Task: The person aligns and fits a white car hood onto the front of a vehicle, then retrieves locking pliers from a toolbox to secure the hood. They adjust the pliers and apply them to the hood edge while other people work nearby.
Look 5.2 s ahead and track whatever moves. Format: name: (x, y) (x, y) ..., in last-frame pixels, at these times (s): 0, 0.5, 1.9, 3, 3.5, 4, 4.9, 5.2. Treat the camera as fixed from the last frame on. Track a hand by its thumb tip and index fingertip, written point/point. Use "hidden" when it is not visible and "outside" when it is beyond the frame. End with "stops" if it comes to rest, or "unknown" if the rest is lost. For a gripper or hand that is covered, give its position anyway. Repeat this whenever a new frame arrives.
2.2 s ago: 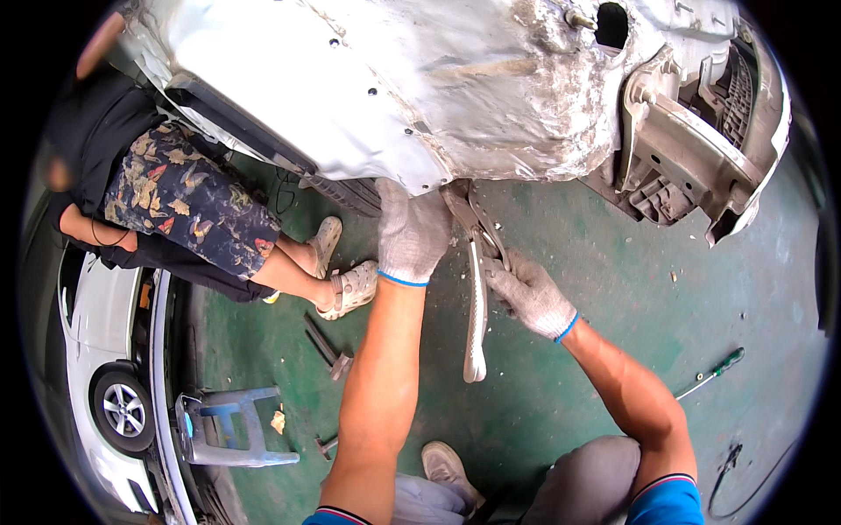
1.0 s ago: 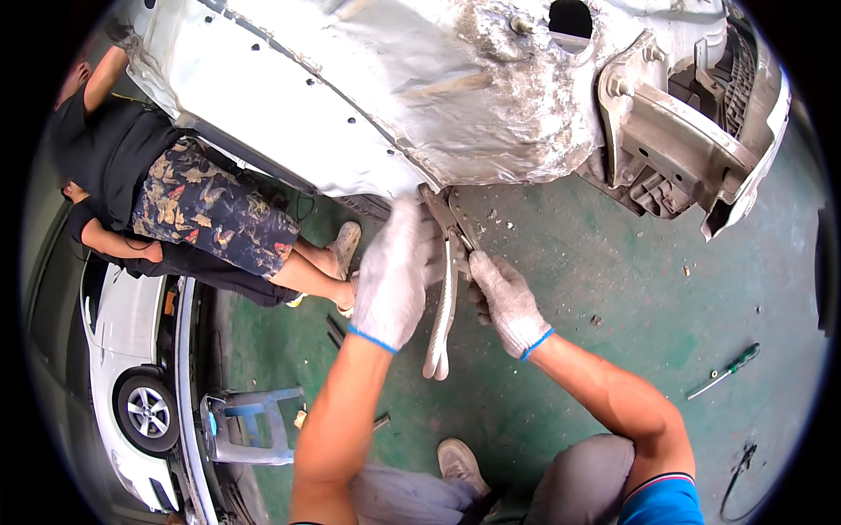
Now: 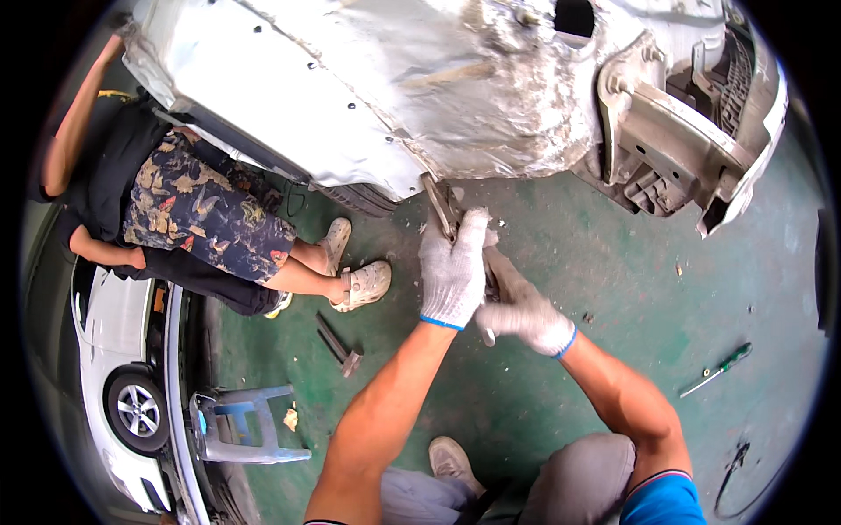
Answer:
metal locking pliers: (451, 228) (472, 228) (471, 230) (471, 226) (465, 226) (466, 220) (470, 225) (465, 232)
left hand: (475, 209)/(461, 198) (372, 186)/(431, 157) (367, 177)/(409, 147) (378, 176)/(414, 142) (378, 175)/(417, 145) (379, 174)/(416, 144) (381, 172)/(421, 139) (374, 173)/(414, 141)
right hand: (476, 318)/(470, 246) (469, 305)/(495, 227) (469, 303)/(501, 222) (480, 275)/(502, 206) (472, 283)/(490, 212) (480, 273)/(495, 206) (471, 285)/(482, 265) (480, 312)/(476, 284)

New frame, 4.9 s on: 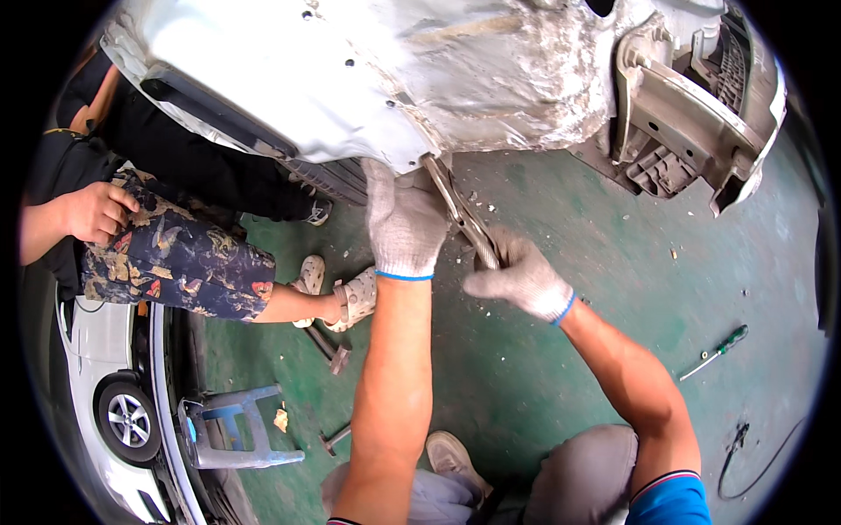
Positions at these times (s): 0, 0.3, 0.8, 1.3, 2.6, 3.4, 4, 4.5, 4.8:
metal locking pliers: (464, 217) (461, 226) (515, 259) (534, 296) (509, 369) (485, 406) (484, 410) (490, 416) (496, 425)
left hand: (363, 164)/(406, 125) (355, 165)/(397, 127) (346, 178)/(403, 137) (546, 316)/(549, 307) (502, 377)/(498, 356) (491, 403)/(486, 400) (488, 410)/(486, 407) (489, 418)/(477, 406) (503, 408)/(517, 407)
right hand: (470, 283)/(480, 260) (485, 314)/(476, 282) (518, 315)/(525, 312) (552, 353)/(540, 330) (572, 365)/(556, 319) (560, 343)/(558, 351) (561, 355)/(554, 361) (556, 358)/(558, 379) (551, 368)/(547, 370)

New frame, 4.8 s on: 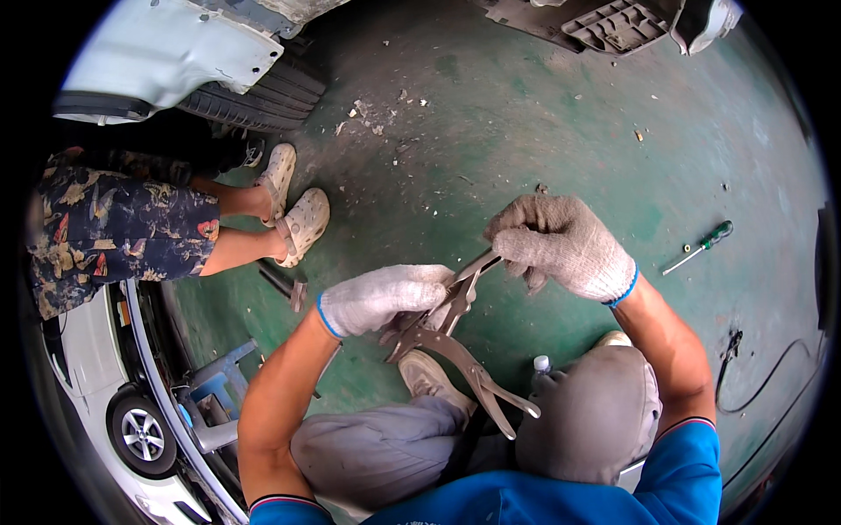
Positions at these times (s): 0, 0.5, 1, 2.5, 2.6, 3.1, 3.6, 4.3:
metal locking pliers: (444, 322) (451, 341) (439, 336) (380, 272) (380, 269) (399, 297) (405, 216) (411, 213)
left hand: (446, 297)/(472, 301) (491, 298)/(470, 312) (470, 304)/(471, 293) (422, 271)/(433, 261) (420, 270)/(432, 264) (437, 271)/(430, 275) (401, 215)/(398, 199) (407, 218)/(402, 199)
right hand: (496, 240)/(495, 247) (484, 247)/(490, 255) (479, 237)/(481, 241) (461, 209)/(456, 188) (460, 200)/(464, 193) (466, 198)/(486, 223) (472, 137)/(470, 201) (456, 182)/(476, 214)

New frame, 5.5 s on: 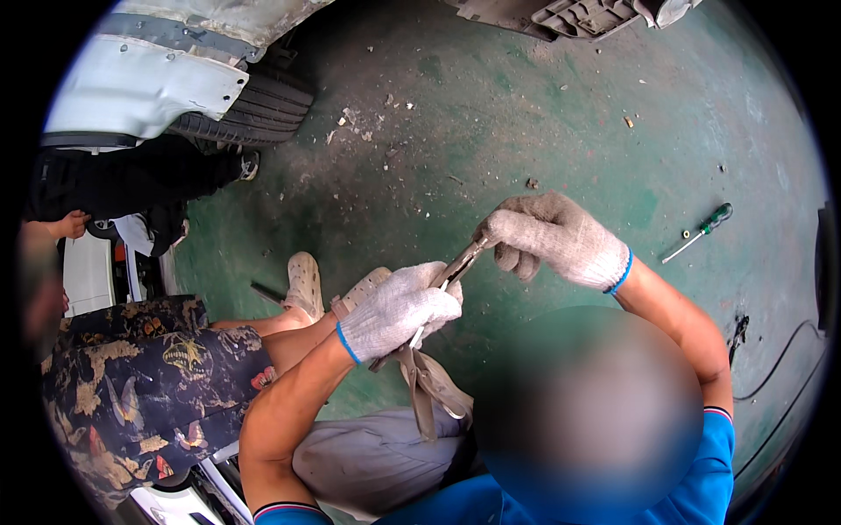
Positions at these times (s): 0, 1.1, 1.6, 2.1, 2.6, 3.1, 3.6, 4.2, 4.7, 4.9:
metal locking pliers: (420, 331) (443, 299) (447, 320) (446, 297) (442, 284) (441, 261) (417, 227) (411, 216) (407, 208) (406, 218)
left hand: (454, 305)/(451, 304) (442, 294)/(430, 274) (447, 316)/(431, 301) (458, 282)/(437, 268) (448, 267)/(427, 256) (451, 243)/(435, 234) (422, 209)/(408, 202) (420, 200)/(407, 197) (423, 200)/(407, 190) (425, 212)/(410, 201)
right hand: (492, 219)/(484, 244) (487, 232)/(507, 288) (488, 269)/(506, 306) (499, 232)/(512, 274) (486, 213)/(499, 257) unknown

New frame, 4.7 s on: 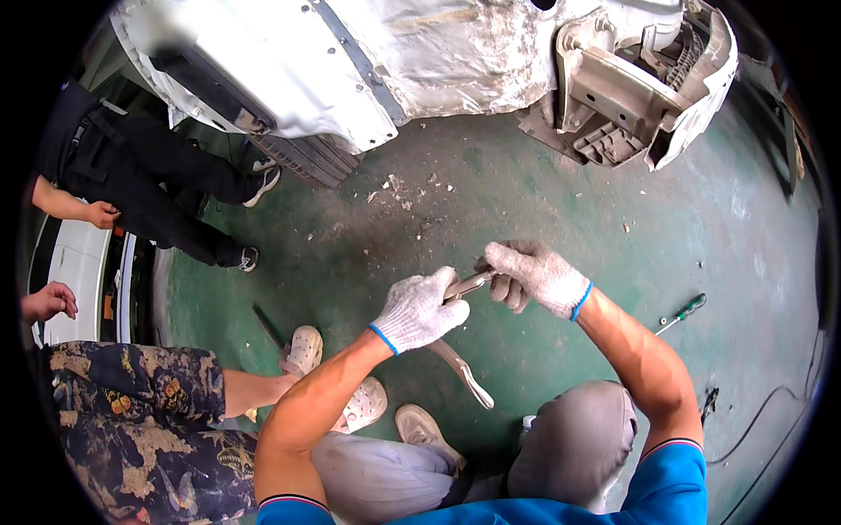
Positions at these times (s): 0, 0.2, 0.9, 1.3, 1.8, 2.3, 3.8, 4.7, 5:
metal locking pliers: (449, 312) (447, 321) (457, 337) (461, 337) (466, 326) (447, 316) hidden hidden hidden
left hand: (462, 306)/(447, 293) (462, 315)/(447, 302) (477, 332)/(456, 328) (485, 331)/(459, 330) (487, 322)/(470, 319) (453, 309)/(438, 302) unknown
right hand: (488, 251)/(483, 271) (479, 274)/(483, 284) (498, 282)/(503, 289) (503, 281)/(507, 288) (518, 267)/(513, 266) (496, 271)/(500, 284) unknown

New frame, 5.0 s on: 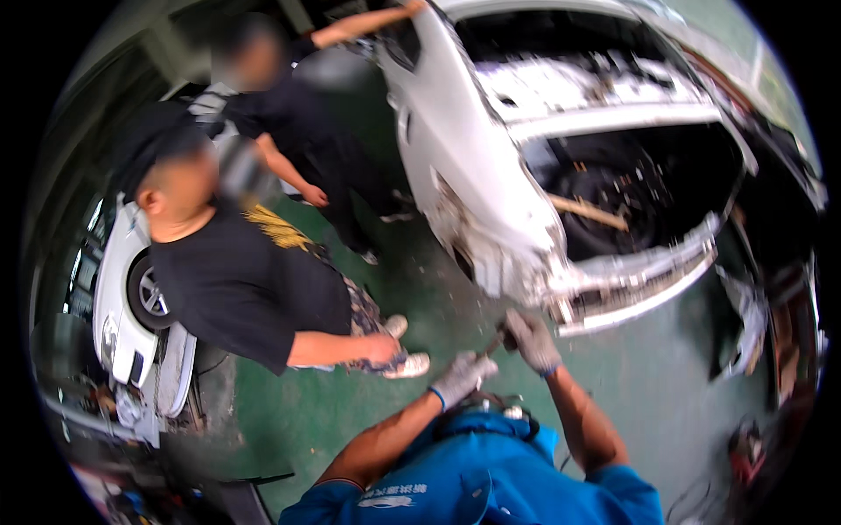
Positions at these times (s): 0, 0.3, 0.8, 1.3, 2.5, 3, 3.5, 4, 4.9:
metal locking pliers: (480, 365) (489, 387) (484, 388) (480, 393) (477, 407) (478, 409) (461, 410) (461, 401) (486, 406)
left hand: (493, 363)/(488, 376) (499, 380)/(496, 389) (496, 382)/(497, 390) (498, 386)/(489, 398) (492, 396)/(483, 404) (495, 396)/(484, 401) (470, 403)/(470, 413) (477, 394)/(475, 407) (498, 396)/(499, 404)
right hand: (509, 314)/(504, 330) (503, 329)/(502, 328) (505, 334)/(504, 335) (510, 341)/(508, 343) (507, 361)/(505, 360) (508, 364)/(507, 364) (488, 274)/(506, 246) (474, 357)/(473, 360) (517, 365)/(509, 361)

